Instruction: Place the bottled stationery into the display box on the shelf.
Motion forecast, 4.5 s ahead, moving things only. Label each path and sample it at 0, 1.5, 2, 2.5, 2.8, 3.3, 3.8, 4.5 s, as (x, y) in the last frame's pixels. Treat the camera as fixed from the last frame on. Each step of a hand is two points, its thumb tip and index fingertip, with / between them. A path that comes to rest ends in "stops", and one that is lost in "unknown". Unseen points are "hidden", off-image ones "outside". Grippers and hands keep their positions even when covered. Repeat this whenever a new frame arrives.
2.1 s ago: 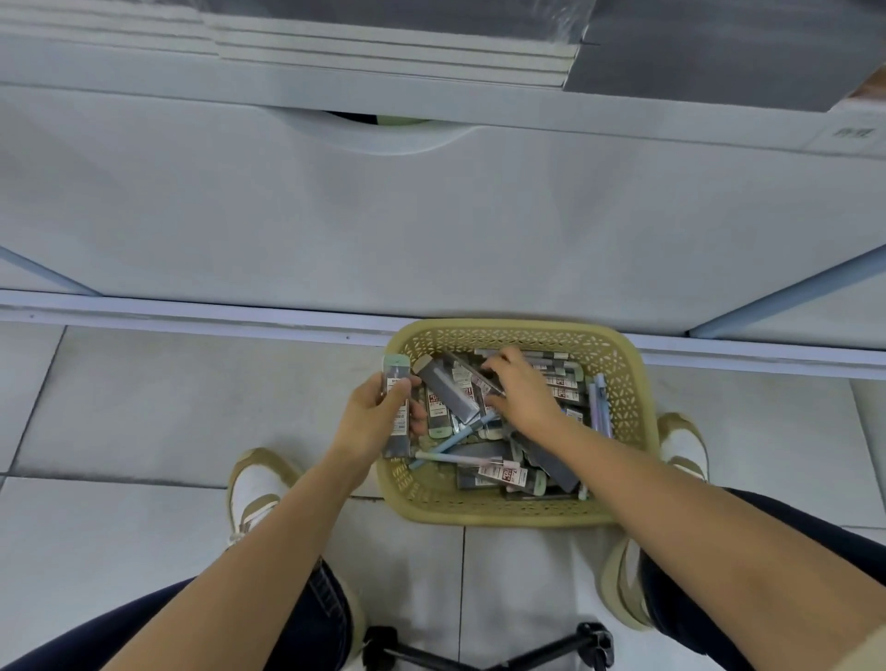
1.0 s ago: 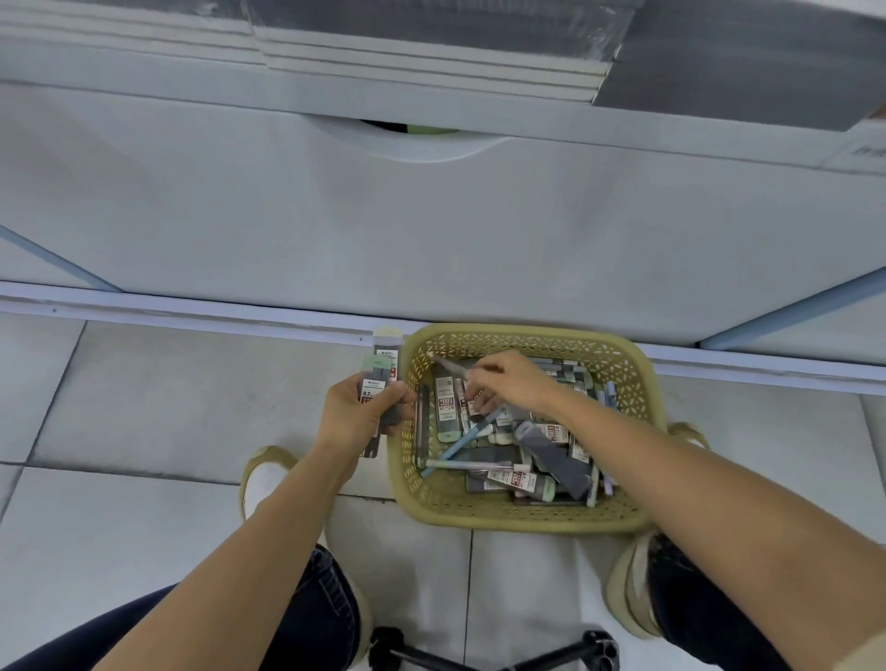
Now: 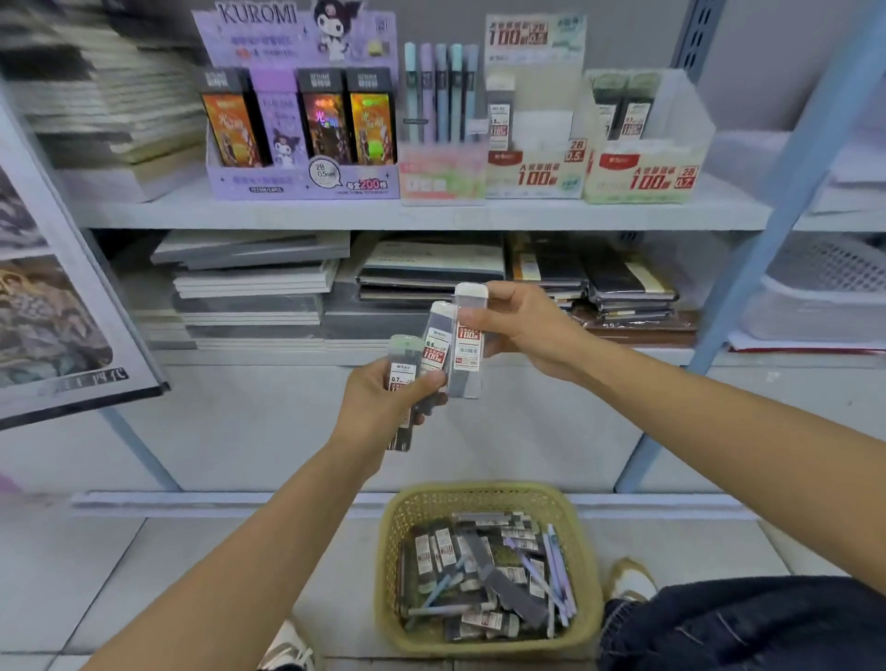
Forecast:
green-capped pencil lead case: (401, 392) (437, 149) (440, 147) (444, 147) (493, 137) (670, 94) (664, 66) (658, 116)
white-capped pencil lead case: (436, 354) (509, 85) (501, 85) (502, 122) stops
white-capped pencil lead case: (468, 340) (512, 84) (503, 85) hidden hidden hidden hidden hidden
left hand: (440, 371)/(434, 361) (451, 121)/(455, 115) (453, 119)/(456, 113) (460, 124)/(457, 117) (511, 113)/(491, 112) (613, 179)/(639, 100) (603, 170)/(624, 126) (601, 177)/(623, 127)
right hand: (461, 314)/(454, 304) (507, 47)/(508, 23) (500, 49)/(507, 27) (505, 57)/(503, 48) (507, 77)/(497, 84) (704, 45)/(695, 53) (697, 11)/(689, 12) (671, 74)/(666, 67)

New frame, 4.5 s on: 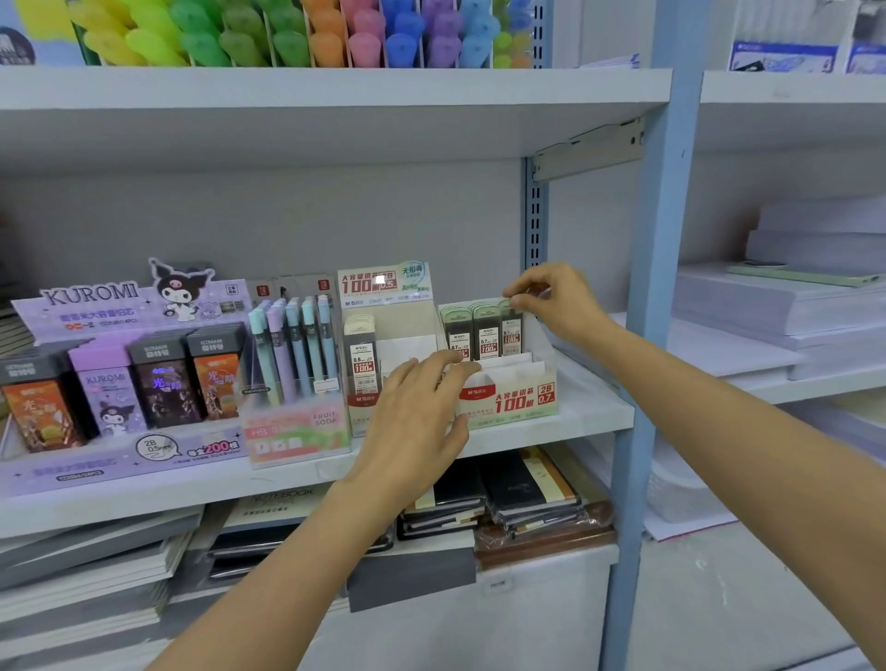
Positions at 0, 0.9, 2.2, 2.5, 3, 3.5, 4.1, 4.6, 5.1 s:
left hand: (464, 411)/(474, 362) outside outside outside outside outside outside outside outside
right hand: (511, 300)/(506, 295) outside outside outside outside outside outside outside outside

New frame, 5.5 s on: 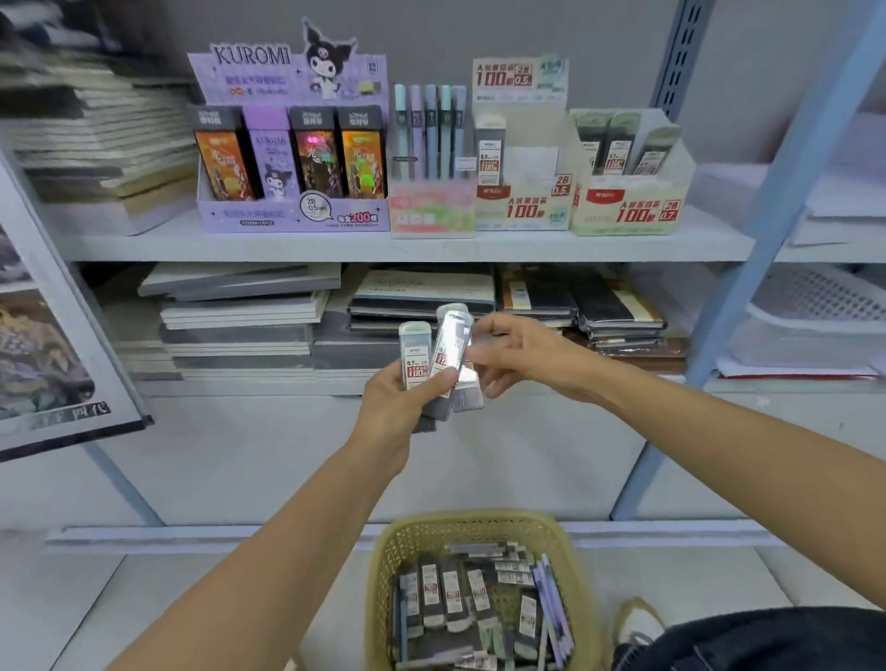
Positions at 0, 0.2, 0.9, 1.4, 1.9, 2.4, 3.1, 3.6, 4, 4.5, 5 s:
green-capped pencil lead case: (417, 372) (441, 323) (558, 159) (596, 171) (600, 164) (591, 159) (592, 161) (627, 90) (684, 103) (651, 155) (656, 156)
gray-capped pencil lead case: (447, 362) (482, 321) (714, 83) (663, 107) (691, 84) (669, 112) (670, 136) (670, 136) (670, 136) hidden hidden
green-capped pencil lead case: (465, 360) (488, 311) (565, 153) (604, 165) (609, 158) (597, 153) (598, 155) (632, 89) (690, 100) (653, 147) hidden
left hand: (455, 370)/(449, 364) (486, 330)/(469, 314) (570, 146)/(581, 135) (610, 153)/(620, 143) (609, 161)/(618, 152) (599, 152)/(607, 146) (605, 150)/(613, 143) (559, 166)/(562, 122) (601, 218)/(627, 152) (603, 217)/(628, 153) (464, 414)/(479, 400)
right hand: (463, 354)/(462, 344) (478, 309)/(477, 290) (709, 73)/(707, 50) (661, 102)/(661, 75) (686, 78)/(691, 57) (661, 104)/(663, 75) (686, 47)/(667, 51) (648, 49)/(638, 42) (703, 65)/(696, 55) (656, 120)/(655, 110) (496, 362)/(495, 373)

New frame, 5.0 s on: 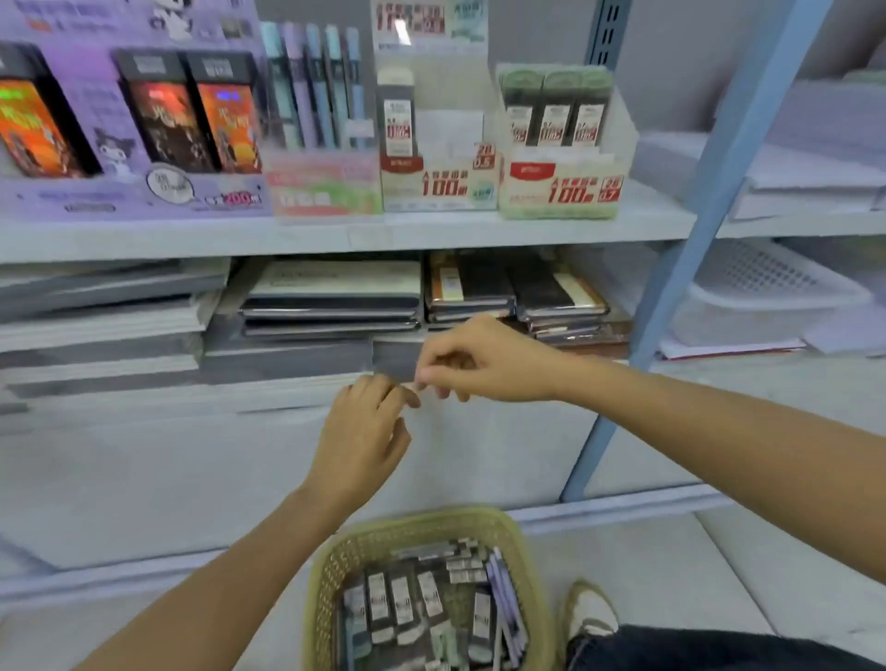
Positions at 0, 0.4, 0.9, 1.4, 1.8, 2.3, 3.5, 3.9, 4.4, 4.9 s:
green-capped pencil lead case: hidden hidden hidden (371, 592) (365, 597) (355, 584) (373, 476) (410, 350) (501, 146) (476, 87)
green-capped pencil lead case: (480, 623) (480, 623) (466, 637) (407, 597) (397, 603) (411, 593) (416, 470) (474, 340) (608, 93) (537, 81)
green-capped pencil lead case: hidden hidden hidden (386, 582) (380, 597) (384, 593) (404, 474) (461, 341) (613, 98) (541, 76)
left hand: (393, 427)/(409, 409) outside/(326, 628) (335, 655)/(336, 623) (392, 602)/(405, 597) (389, 618)/(380, 612) (371, 590)/(376, 589) (374, 481)/(395, 487) (411, 356)/(420, 349) (500, 158)/(503, 127) (481, 94)/(483, 66)
right hand: (421, 371)/(421, 382) (457, 615)/(439, 608) (455, 654)/(451, 633) (386, 572)/(384, 577) (383, 568)/(389, 562) (397, 558)/(391, 556) (404, 446)/(398, 444) (468, 298)/(449, 292) (626, 29)/(611, 30) (540, 36)/(539, 33)

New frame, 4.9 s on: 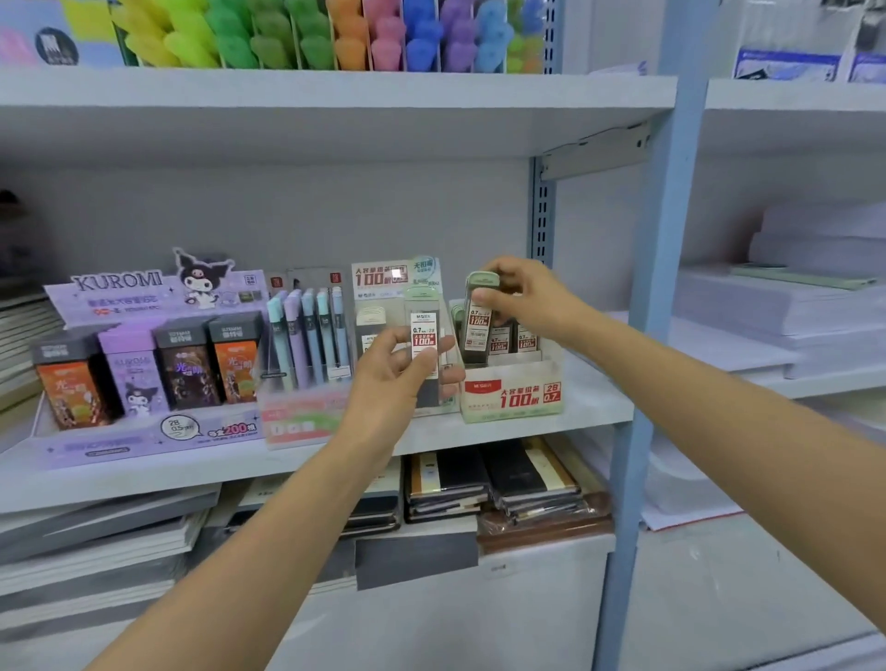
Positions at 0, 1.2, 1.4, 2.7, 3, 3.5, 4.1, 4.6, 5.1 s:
green-capped pencil lead case: (424, 350) (492, 302) (499, 311) (490, 335) stops
green-capped pencil lead case: (478, 320) (468, 339) stops
left hand: (431, 345)/(431, 324) (467, 376)/(446, 320) (471, 397)/(481, 349) (372, 563)/(386, 528) outside outside outside outside outside
right hand: (475, 291)/(475, 287) (510, 269)/(504, 276) (514, 282)/(511, 281) (404, 477)/(389, 456) outside outside outside outside outside

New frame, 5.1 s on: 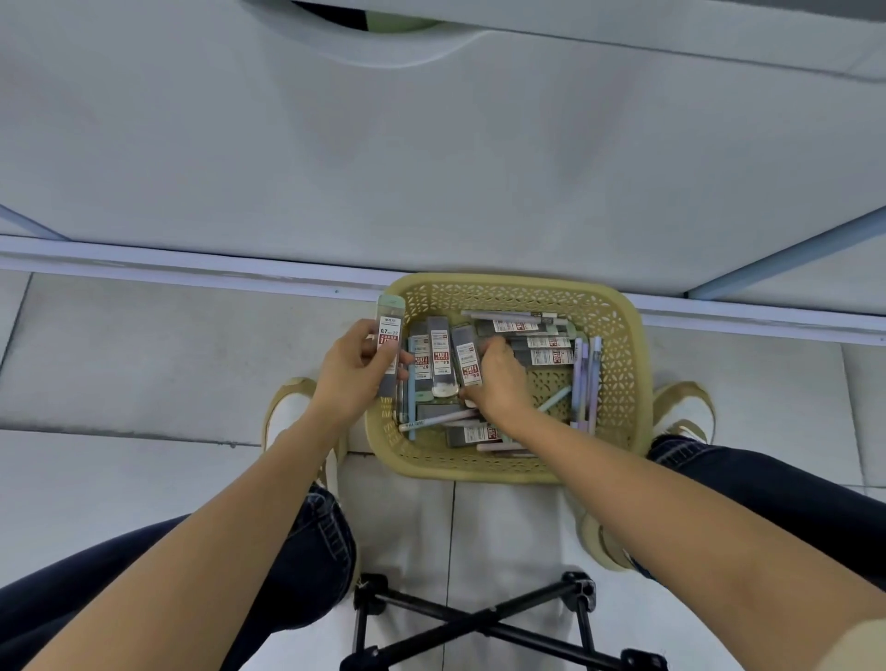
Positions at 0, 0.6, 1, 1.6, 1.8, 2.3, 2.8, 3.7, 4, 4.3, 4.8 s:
green-capped pencil lead case: (389, 343) (422, 350) (355, 340) (376, 306) (403, 293) outside hidden hidden hidden hidden hidden
white-capped pencil lead case: (468, 362) (456, 358) (389, 322) (424, 298) (469, 263) hidden hidden hidden hidden hidden hidden
white-capped pencil lead case: (442, 356) (434, 352) (430, 350) (466, 334) (495, 270) outside hidden hidden hidden hidden hidden
left hand: (393, 338)/(395, 332) (445, 370)/(432, 348) (388, 350)/(375, 342) (410, 331)/(398, 321) (459, 307)/(450, 292) outside unknown
right hand: (465, 388)/(486, 350) (451, 358)/(445, 352) (418, 349)/(438, 363) (473, 328)/(457, 312) (500, 275)/(490, 239) unknown

